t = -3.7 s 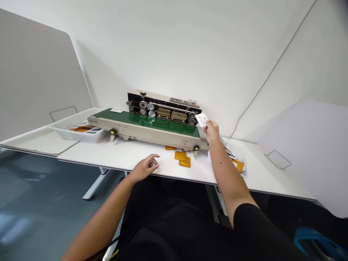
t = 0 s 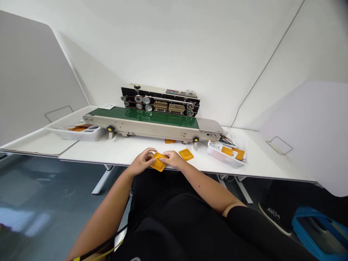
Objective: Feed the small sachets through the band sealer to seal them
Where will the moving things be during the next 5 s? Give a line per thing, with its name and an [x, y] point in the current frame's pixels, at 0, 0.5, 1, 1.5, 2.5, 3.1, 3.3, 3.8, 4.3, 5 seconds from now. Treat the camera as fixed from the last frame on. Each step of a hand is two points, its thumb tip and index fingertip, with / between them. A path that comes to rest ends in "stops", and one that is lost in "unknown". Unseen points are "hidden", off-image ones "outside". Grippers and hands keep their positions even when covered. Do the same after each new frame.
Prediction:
orange sachet: [158, 162] [157, 160] [156, 164] [203, 110] [161, 112] stops
orange sachet: [186, 154] [186, 154] [186, 154] [186, 154] [186, 154] [166, 171] [163, 164] [164, 162] [163, 165] [163, 165]
left hand: [156, 159]/[156, 153] [155, 156]/[153, 153] [155, 156]/[151, 153] [154, 156]/[153, 147] [155, 158]/[155, 151] [158, 162]/[159, 156] [159, 163]/[160, 157] [159, 161]/[155, 160] [158, 158]/[155, 158] [160, 162]/[159, 160]
right hand: [159, 160]/[161, 161] [162, 153]/[164, 154] [159, 162]/[161, 163] [206, 112]/[205, 111] [187, 132]/[186, 126] [166, 172]/[161, 170] [161, 164]/[161, 161] [165, 161]/[163, 155] [166, 162]/[166, 158] [166, 162]/[169, 158]

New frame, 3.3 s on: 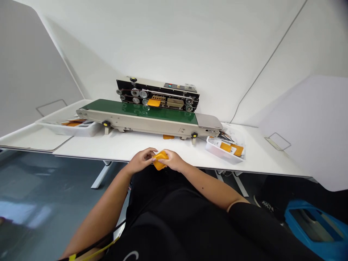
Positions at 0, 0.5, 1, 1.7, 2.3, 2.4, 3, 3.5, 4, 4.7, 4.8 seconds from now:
orange sachet: [160, 160] [161, 158] [160, 161] [160, 161] [161, 150] [169, 137] [198, 109] [196, 107] [188, 109] [167, 106] [167, 106]
left hand: [156, 159]/[158, 153] [156, 157]/[153, 156] [156, 154]/[152, 154] [157, 158]/[157, 156] [155, 156]/[151, 156] [155, 156]/[153, 155] [155, 156]/[153, 157] stops
right hand: [158, 160]/[159, 157] [162, 157]/[161, 151] [164, 158]/[163, 154] [164, 158]/[167, 154] [162, 150]/[163, 149] [169, 140]/[170, 139] [200, 109]/[200, 109] [200, 109]/[199, 107] [192, 108]/[193, 109] [169, 143]/[166, 140] [169, 147]/[168, 142]

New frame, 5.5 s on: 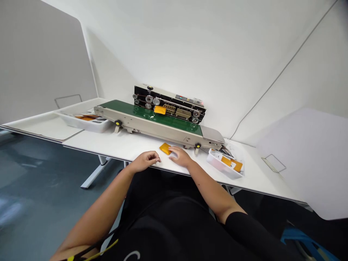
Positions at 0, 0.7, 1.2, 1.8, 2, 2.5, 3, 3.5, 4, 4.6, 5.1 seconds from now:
orange sachet: [166, 149] [165, 152] [164, 153] [164, 154] [165, 155] [174, 149] [208, 120] [194, 118] [184, 114] stops
white printed sachet: hidden hidden hidden hidden hidden [167, 154] [167, 154] [167, 154] [165, 153] [162, 162] [166, 160]
left hand: [159, 160]/[159, 161] [159, 159]/[160, 157] [159, 156]/[158, 145] [158, 154]/[157, 150] [158, 154]/[155, 151] [158, 155]/[157, 150] [158, 155]/[158, 149] [157, 155]/[157, 150] [158, 156]/[158, 152] [161, 158]/[162, 153] [160, 160]/[161, 154]
right hand: [169, 157]/[168, 149] [170, 153]/[168, 149] [165, 154]/[161, 151] [162, 154]/[162, 149] [162, 155]/[162, 147] [173, 148]/[172, 147] [205, 121]/[208, 121] [194, 121]/[195, 120] [166, 152]/[164, 145] [160, 172]/[154, 162] [163, 163]/[161, 159]

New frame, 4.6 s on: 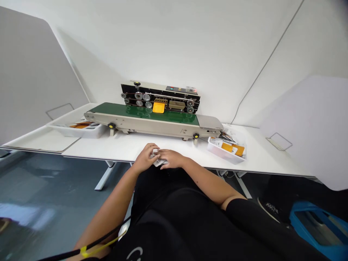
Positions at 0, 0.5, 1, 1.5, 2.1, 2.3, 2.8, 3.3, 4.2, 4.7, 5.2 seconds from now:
white printed sachet: [158, 159] [163, 156] [163, 155] [163, 155] [202, 107] [200, 110] [188, 107] [148, 100] stops
right hand: [161, 168]/[153, 159] [161, 159]/[159, 156] [164, 151]/[163, 149] [163, 153]/[163, 151] [203, 112]/[204, 110] [202, 115]/[202, 112] [192, 113]/[193, 110] [204, 106]/[204, 107] [221, 150]/[222, 139] [223, 147]/[223, 141] unknown

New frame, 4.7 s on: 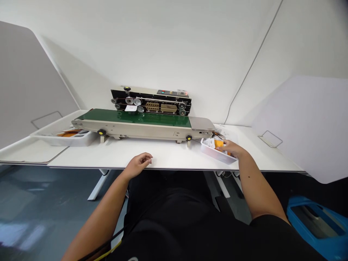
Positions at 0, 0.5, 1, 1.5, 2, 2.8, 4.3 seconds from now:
white printed sachet: hidden hidden hidden hidden [158, 153] [149, 152] [153, 160]
orange sachet: hidden hidden [228, 135] [200, 132] [183, 142] [160, 154] [157, 152]
white and orange sachet pair: hidden hidden [227, 148] [203, 124] hidden hidden [170, 145]
left hand: [151, 160]/[152, 159] [152, 161]/[152, 160] [152, 161]/[153, 160] [151, 160]/[151, 152] [151, 158]/[154, 154] [143, 152]/[143, 151] [146, 157]/[143, 157]

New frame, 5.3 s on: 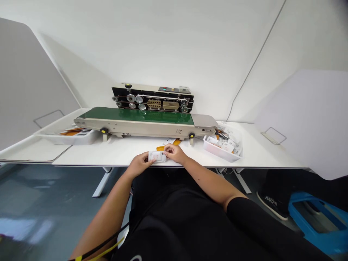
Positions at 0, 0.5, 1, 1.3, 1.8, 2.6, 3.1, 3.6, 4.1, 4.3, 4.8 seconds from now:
white printed sachet: [157, 157] [153, 154] [156, 165] [156, 162] [188, 105] [179, 106] [182, 109] [154, 107] stops
orange sachet: [161, 148] [161, 148] [161, 148] [161, 148] [161, 148] [161, 148] [161, 148] [161, 148] [161, 152] [161, 150] [158, 161]
left hand: [156, 160]/[156, 156] [148, 154]/[152, 153] [151, 157]/[151, 146] [152, 158]/[151, 157] [150, 157]/[148, 153] [151, 158]/[150, 156] [152, 159]/[151, 158] [152, 159]/[151, 161] [152, 159]/[151, 161] [152, 158]/[152, 159] [156, 166]/[157, 154]
right hand: [163, 153]/[165, 152] [158, 149]/[157, 155] [159, 167]/[164, 167] [159, 158]/[162, 160] [192, 109]/[192, 106] [181, 110]/[181, 107] [185, 111]/[185, 108] [168, 124]/[167, 124] [158, 156]/[156, 148] [154, 172]/[150, 156] [160, 156]/[156, 157]

